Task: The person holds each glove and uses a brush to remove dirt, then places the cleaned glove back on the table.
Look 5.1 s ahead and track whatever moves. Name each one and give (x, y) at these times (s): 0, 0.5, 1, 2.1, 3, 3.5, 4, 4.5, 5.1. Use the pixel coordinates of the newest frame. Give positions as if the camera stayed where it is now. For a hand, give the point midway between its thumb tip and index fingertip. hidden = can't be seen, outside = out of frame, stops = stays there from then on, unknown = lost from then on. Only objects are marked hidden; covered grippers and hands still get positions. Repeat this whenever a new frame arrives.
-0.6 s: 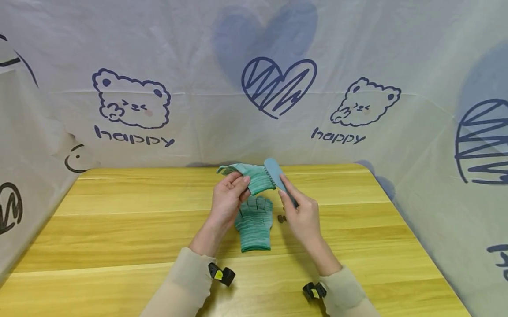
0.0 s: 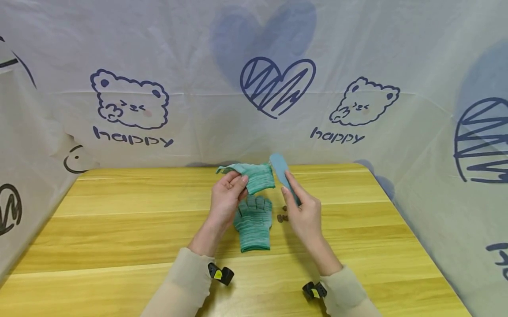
green knit glove: (249, 174) (248, 173) (249, 175) (250, 175) (222, 180) (202, 197) (202, 213) (197, 225) (195, 230)
light blue brush: (284, 177) (266, 184) (269, 184) (277, 179) (317, 176) (328, 191) (325, 212) (323, 219) (325, 225)
left hand: (246, 175) (249, 176) (249, 177) (248, 175) (218, 179) (200, 193) (197, 208) (189, 223) (184, 232)
right hand: (281, 180) (266, 188) (269, 187) (276, 182) (312, 177) (323, 190) (319, 205) (316, 211) (316, 215)

